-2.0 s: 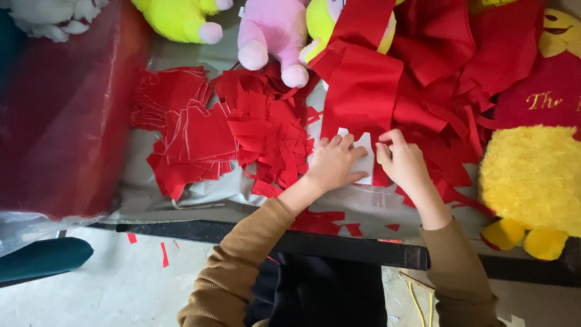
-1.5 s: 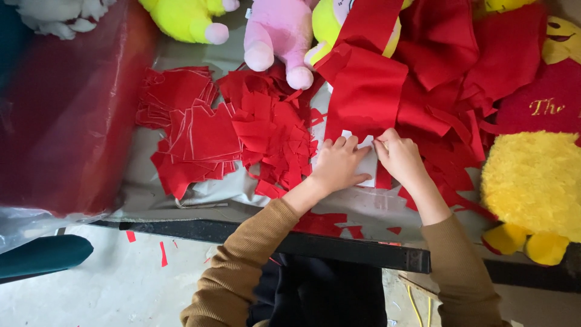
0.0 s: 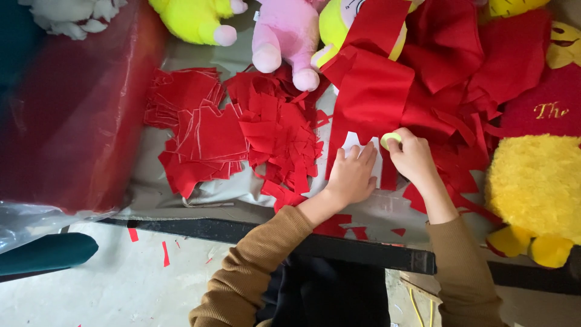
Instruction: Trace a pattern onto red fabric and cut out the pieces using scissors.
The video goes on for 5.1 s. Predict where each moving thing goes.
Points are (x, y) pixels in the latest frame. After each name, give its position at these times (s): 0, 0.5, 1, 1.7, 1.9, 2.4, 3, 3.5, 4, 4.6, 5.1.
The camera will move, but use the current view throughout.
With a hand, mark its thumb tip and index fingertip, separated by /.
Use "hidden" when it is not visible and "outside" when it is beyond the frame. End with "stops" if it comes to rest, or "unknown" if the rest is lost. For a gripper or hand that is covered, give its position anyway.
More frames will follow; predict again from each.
yellow tailor's chalk: (390, 141) (386, 137) (389, 155) (390, 145) (389, 147) (391, 159) (400, 141) (385, 133) (390, 121) (364, 127) (354, 126)
right hand: (388, 142)/(391, 138) (385, 140)/(389, 141) (388, 162)/(392, 162) (389, 147)/(391, 148) (389, 148)/(391, 150) (387, 161)/(390, 163) (400, 144)/(403, 143) (385, 131)/(388, 134) (390, 124)/(392, 116) (366, 125)/(364, 122) (355, 126)/(354, 125)

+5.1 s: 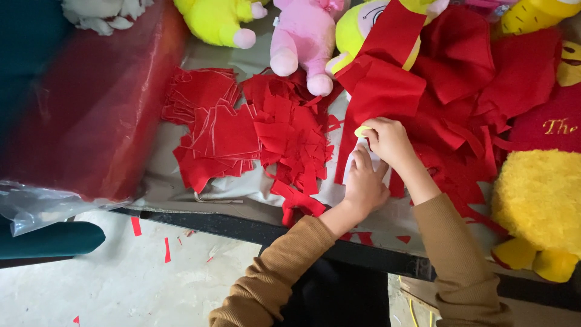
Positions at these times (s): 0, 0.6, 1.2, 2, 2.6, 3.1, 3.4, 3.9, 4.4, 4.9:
yellow tailor's chalk: (362, 131) (360, 135) (355, 138) (346, 152) (346, 153) (342, 159) (340, 168) (337, 184) (371, 138) (373, 138)
left hand: (382, 187)/(382, 159) (383, 187)/(382, 159) (386, 190)/(381, 159) (387, 192)/(381, 165) (385, 189)/(381, 161) (382, 189)/(379, 167) (381, 186)/(374, 170) (380, 187)/(373, 171) (385, 190)/(381, 159) (387, 188)/(384, 160)
right hand: (363, 130)/(362, 129) (362, 129)/(362, 134) (359, 133)/(360, 140) (353, 147)/(352, 153) (351, 147)/(352, 154) (348, 153)/(348, 162) (344, 162)/(343, 170) (340, 180)/(337, 188) (375, 137)/(375, 132) (371, 137)/(376, 131)

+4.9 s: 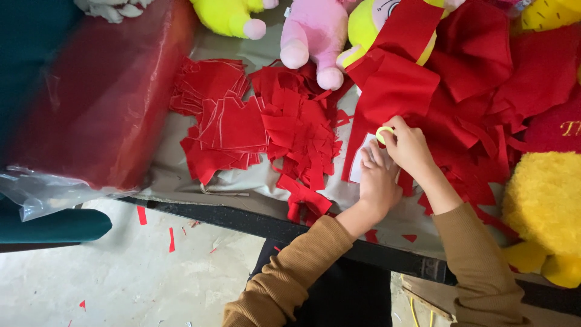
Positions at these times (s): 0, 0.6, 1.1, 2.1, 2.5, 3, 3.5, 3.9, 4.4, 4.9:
white paper pattern template: (370, 160) (370, 160) (370, 160) (370, 160) (370, 160) (370, 160) (381, 168) (389, 172) (359, 133) (319, 126)
yellow tailor's chalk: (384, 134) (382, 137) (395, 138) (388, 145) (384, 143) (385, 138) (426, 139) (450, 151) (464, 159) (482, 169)
left hand: (396, 186)/(394, 157) (397, 188)/(396, 160) (396, 188)/(395, 158) (397, 187)/(395, 159) (398, 189)/(393, 162) (398, 191)/(392, 163) (389, 182)/(393, 159) (379, 183)/(384, 156) (345, 132)/(338, 98) (365, 146)/(344, 129)
right hand: (382, 134)/(387, 128) (380, 137)/(380, 136) (395, 138)/(393, 134) (387, 144)/(388, 145) (381, 144)/(383, 143) (383, 136)/(384, 134) (432, 136)/(434, 128) (456, 149)/(457, 142) (463, 155)/(462, 147) (444, 188)/(428, 168)

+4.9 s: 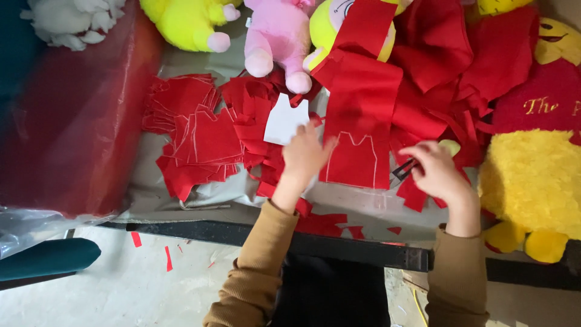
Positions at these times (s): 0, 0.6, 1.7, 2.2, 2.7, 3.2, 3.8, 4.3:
long red fabric strip: (361, 104) (362, 108) (336, 100) (338, 101) (341, 105) stops
small black-handled scissors: (404, 171) (411, 169) (374, 155) (379, 158) stops
left hand: (336, 138)/(315, 124) (336, 151)/(329, 151) (346, 122)/(331, 107) (352, 125)/(342, 115) (362, 138)/(354, 128) (366, 143)/(357, 141) (369, 144)/(359, 147) (368, 145)/(359, 148)
right hand: (417, 171)/(401, 154) (416, 175)/(408, 164) (376, 159)/(365, 152) (383, 154)/(365, 154) (382, 152)/(378, 161) stops

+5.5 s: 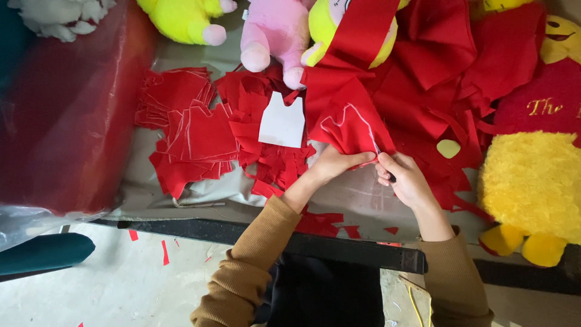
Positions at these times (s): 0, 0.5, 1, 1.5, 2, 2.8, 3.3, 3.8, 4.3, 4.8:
left hand: (376, 155)/(364, 154) (378, 159)/(367, 158) (376, 157)/(364, 159) (375, 160)/(364, 162) (375, 161)/(364, 164) (378, 167)/(367, 167) (360, 142)/(347, 132) (353, 144)/(346, 137) (359, 158)/(353, 141) (363, 164)/(352, 142)
right hand: (379, 153)/(380, 164) (377, 152)/(375, 156) (378, 153)/(377, 154) (378, 153)/(377, 152) (378, 153)/(377, 151) (378, 152)/(378, 151) (393, 151)/(381, 154) (392, 152)/(385, 157) (380, 152)/(377, 161) (380, 152)/(381, 162)

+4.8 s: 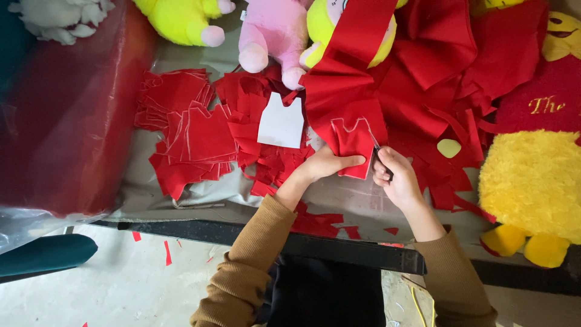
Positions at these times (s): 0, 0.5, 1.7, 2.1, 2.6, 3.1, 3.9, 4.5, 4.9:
left hand: (365, 163)/(354, 141) (370, 164)/(361, 143) (367, 145)/(345, 125) (363, 148)/(343, 130) (366, 147)/(344, 129) (371, 153)/(352, 132) (374, 157)/(358, 136) (377, 159)/(362, 138) (381, 160)/(367, 140)

